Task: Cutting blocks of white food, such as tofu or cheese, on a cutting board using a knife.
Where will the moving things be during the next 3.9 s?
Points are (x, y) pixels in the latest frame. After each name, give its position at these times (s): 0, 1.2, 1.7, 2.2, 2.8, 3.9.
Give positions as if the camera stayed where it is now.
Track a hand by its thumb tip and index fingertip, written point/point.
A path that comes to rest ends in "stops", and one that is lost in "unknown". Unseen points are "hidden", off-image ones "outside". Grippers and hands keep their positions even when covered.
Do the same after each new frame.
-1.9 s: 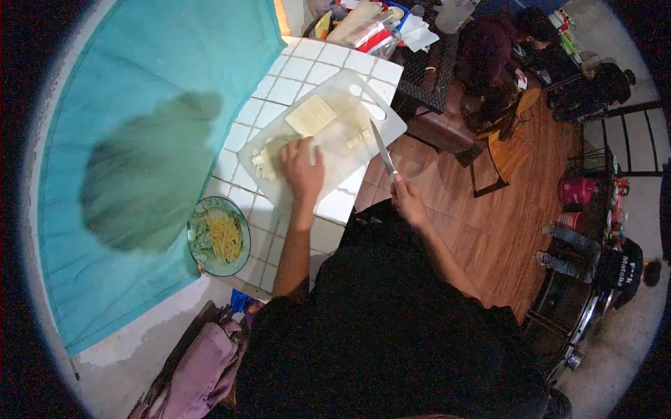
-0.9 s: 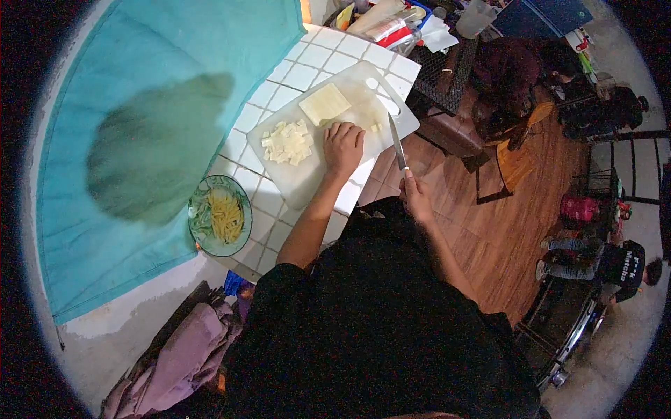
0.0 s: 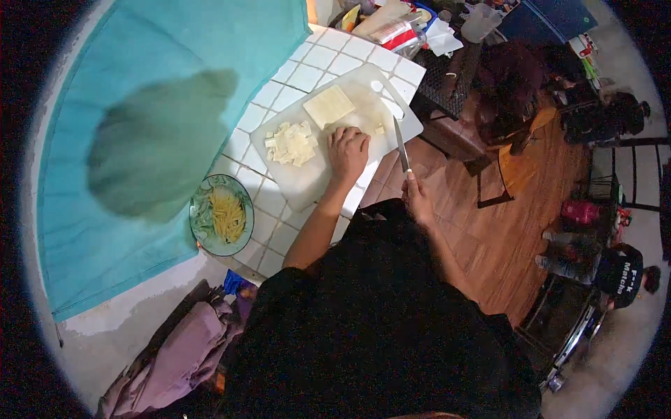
knife with orange and white handle: (404, 155) (403, 156) (407, 156) (413, 158) (405, 157) (380, 119)
handful of diced white cheese: (346, 134) (306, 145) hidden hidden hidden hidden
small white cheese pieces: (380, 130) (380, 130) (380, 129) (380, 129) (294, 132) hidden
left hand: (368, 139)/(365, 137) (294, 139)/(286, 123) (383, 137)/(376, 127) (383, 135)/(379, 135) (308, 141)/(302, 134) (318, 138)/(310, 125)
right hand: (410, 174)/(404, 191) (411, 175)/(404, 192) (414, 175)/(407, 191) (419, 177)/(410, 193) (411, 177)/(404, 192) (548, 159)/(543, 133)

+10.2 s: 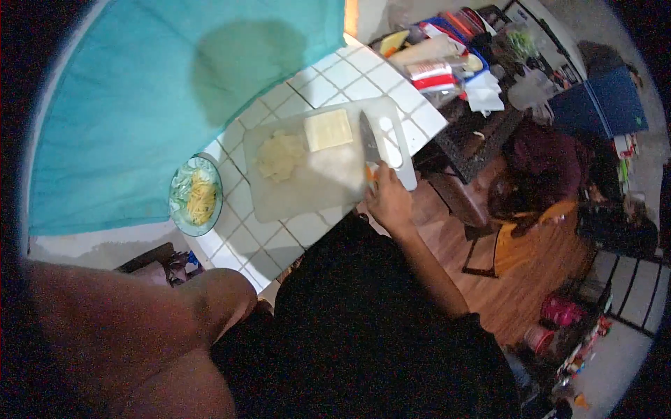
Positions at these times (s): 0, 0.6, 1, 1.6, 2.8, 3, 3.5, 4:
knife with orange and white handle: (370, 152) (388, 153) (383, 144) (390, 134) stops
square white cheese slice: (328, 129) (328, 129) (328, 129) (333, 129) (335, 183) (341, 188) (348, 172) (346, 174)
thin translucent separator sheet: hidden hidden hidden hidden (339, 181) (344, 187) (355, 168) (353, 170)
right hand: (368, 190)/(381, 167) (391, 187)/(397, 176) (392, 187)/(397, 176) (394, 174)/(401, 160) (384, 161)/(371, 147) (374, 168)/(364, 170) (349, 182)/(349, 176) (337, 196)/(343, 184)

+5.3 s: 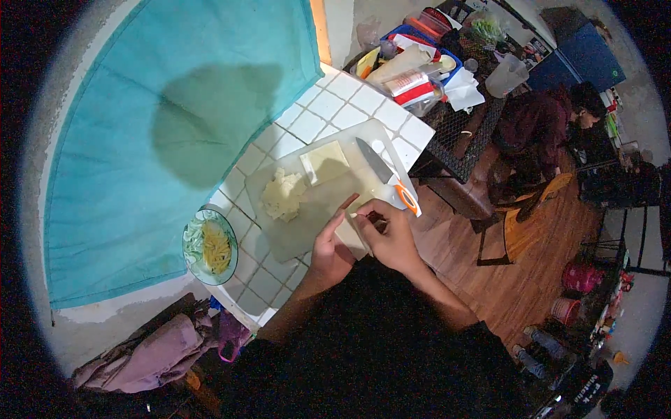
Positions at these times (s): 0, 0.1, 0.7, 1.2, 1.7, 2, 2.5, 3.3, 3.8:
square white cheese slice: (354, 230) (352, 230) (348, 223) (326, 218) (311, 220) (314, 222) (343, 224) (346, 216) (349, 217)
thin translucent separator sheet: (363, 220) (365, 221) (389, 190) (379, 177) (348, 163) (341, 157) stops
left hand: (338, 210)/(360, 197) (340, 213)/(356, 203) (322, 220)/(329, 216) (296, 217)/(307, 207) (287, 223)/(299, 211) (296, 221)/(305, 211) (329, 213)/(326, 206) (307, 164)/(298, 158) (303, 160)/(300, 155)
right hand: (358, 219)/(361, 216) (365, 215)/(367, 215) (412, 168)/(408, 170) (406, 155)/(397, 156) (365, 143)/(360, 145) (359, 150)/(359, 145) (345, 203)/(347, 208) (363, 223)/(371, 208) (368, 226)/(373, 229)

